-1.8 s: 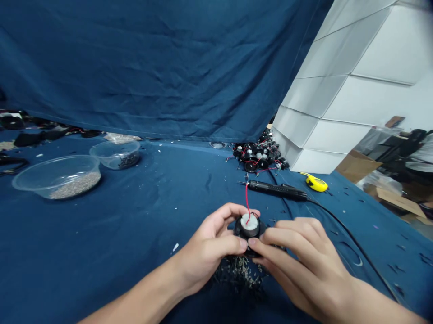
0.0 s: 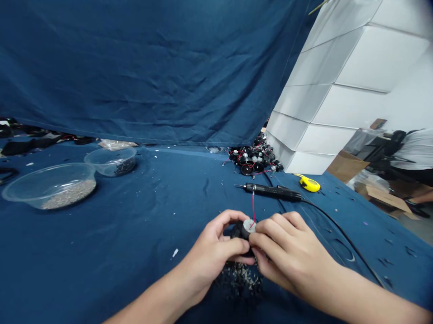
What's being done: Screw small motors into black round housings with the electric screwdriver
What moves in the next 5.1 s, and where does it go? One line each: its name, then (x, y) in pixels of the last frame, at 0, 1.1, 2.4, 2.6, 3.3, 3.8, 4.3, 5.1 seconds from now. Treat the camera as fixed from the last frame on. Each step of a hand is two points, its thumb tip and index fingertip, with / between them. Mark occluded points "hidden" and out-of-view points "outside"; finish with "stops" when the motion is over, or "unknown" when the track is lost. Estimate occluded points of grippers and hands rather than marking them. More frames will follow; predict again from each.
left hand: (251, 247)/(251, 224) (256, 248)/(245, 224) (252, 248)/(245, 222) (249, 250)/(243, 225) (246, 251)/(245, 225) (249, 256)/(246, 227) (248, 253)/(244, 226) (248, 257)/(244, 232)
right hand: (258, 246)/(251, 245) (266, 247)/(260, 245) (260, 244)/(254, 245) (261, 245)/(256, 244) (256, 255)/(254, 250) (263, 261)/(251, 255) (260, 250)/(254, 245) (258, 254)/(248, 254)

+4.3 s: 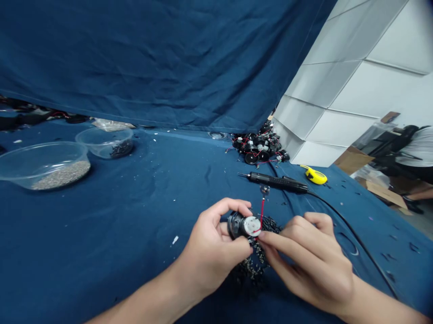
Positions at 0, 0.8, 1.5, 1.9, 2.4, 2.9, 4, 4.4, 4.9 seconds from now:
black round housing with motor and red wires: (246, 228) (246, 231) (223, 202) (226, 206) (228, 207) (228, 208) (241, 221) (244, 227) (243, 226)
left hand: (255, 247)/(251, 217) (255, 251)/(251, 224) (228, 210)/(226, 189) (230, 214)/(228, 193) (231, 216)/(230, 195) (231, 218)/(230, 196) (240, 234)/(241, 212) (244, 239)/(245, 214) (244, 237)/(244, 214)
right hand: (268, 243)/(262, 238) (265, 248)/(254, 247) (261, 248)/(259, 250) (259, 242)/(258, 249) (261, 242)/(257, 245) (260, 236)/(258, 243) (248, 234)/(243, 232) (258, 239)/(246, 236) (260, 242)/(246, 234)

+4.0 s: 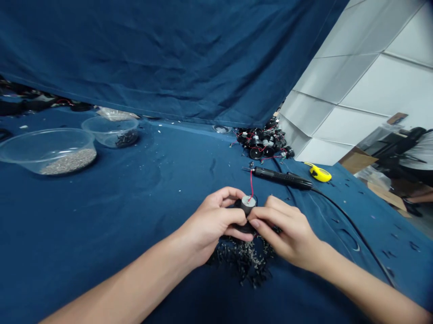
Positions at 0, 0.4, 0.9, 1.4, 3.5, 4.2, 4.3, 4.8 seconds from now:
black round housing with motor and red wires: (248, 212) (251, 217) (249, 216) (248, 214) (251, 215) stops
black electric screwdriver: (283, 178) (283, 178) (283, 178) (283, 178) (404, 153) (311, 154) (307, 157) (301, 160)
left hand: (247, 223)/(248, 202) (251, 228)/(252, 205) (251, 226)/(251, 204) (250, 224)/(249, 202) (251, 229)/(252, 207) stops
right hand: (254, 223)/(249, 222) (264, 228)/(253, 225) (265, 232)/(253, 224) (262, 228)/(251, 222) outside (310, 115)/(314, 110) (307, 116)/(315, 117) (305, 122)/(305, 119)

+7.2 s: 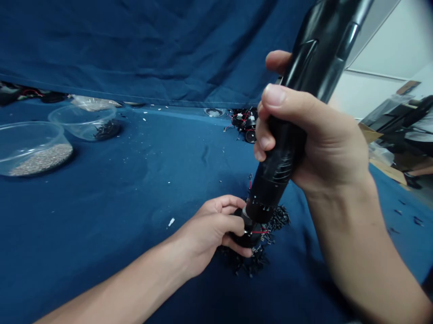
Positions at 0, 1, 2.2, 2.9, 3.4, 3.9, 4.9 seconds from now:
black round housing with motor and red wires: (248, 228) (235, 207) (237, 204) (235, 203) (229, 193) (218, 189) (230, 172)
black electric screwdriver: (298, 112) hidden hidden hidden hidden (265, 155) (288, 152)
left hand: (247, 232)/(250, 209) (237, 215)/(234, 194) (238, 213)/(233, 188) (237, 214)/(232, 189) (232, 203)/(226, 178) (216, 190)/(219, 171) (239, 191)/(229, 153)

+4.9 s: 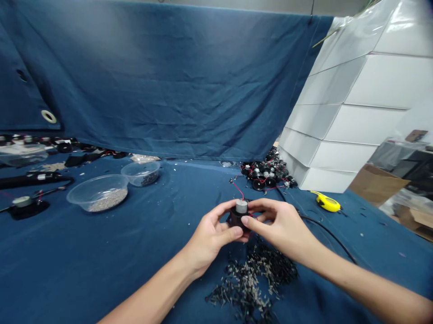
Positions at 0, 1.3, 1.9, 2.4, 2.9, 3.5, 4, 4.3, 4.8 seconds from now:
black round housing with motor and red wires: (240, 217) (245, 222) (249, 228) (259, 240) (259, 238) (259, 239) (261, 243) (258, 238) (261, 243)
left hand: (246, 231)/(240, 202) (252, 249)/(239, 201) (253, 257)/(240, 206) (264, 271)/(255, 218) (265, 272)/(256, 220) (264, 271)/(255, 218) (270, 281)/(262, 223) (265, 269)/(256, 218) (264, 273)/(257, 222)
right hand: (244, 219)/(243, 209) (268, 236)/(263, 238) (276, 251)/(261, 247) (277, 260)/(263, 249) (273, 253)/(266, 243) (273, 259)/(265, 243) (277, 248)/(272, 242) (278, 252)/(272, 246) (276, 264)/(267, 247)

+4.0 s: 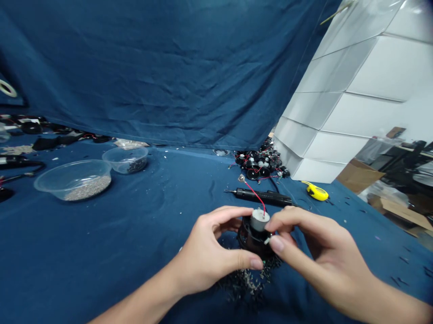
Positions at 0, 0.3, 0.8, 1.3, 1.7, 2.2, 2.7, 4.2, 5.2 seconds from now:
black round housing with motor and red wires: (258, 234) (255, 229) (258, 234) (256, 229) (255, 227) (253, 227) (270, 248) (237, 224) (44, 228)
left hand: (266, 272)/(259, 214) (262, 261)/(252, 208) (262, 265)/(253, 212) (261, 255)/(252, 214) (263, 259)/(247, 213) (256, 253)/(246, 211) (270, 281)/(262, 226) (234, 253)/(240, 205) (57, 235)/(61, 215)
right hand: (274, 239)/(270, 233) (276, 243)/(271, 237) (274, 255)/(265, 238) (273, 252)/(261, 228) (266, 240)/(263, 212) (273, 254)/(272, 222) (285, 274)/(279, 259) (261, 207)/(257, 207) (189, 154)/(195, 152)

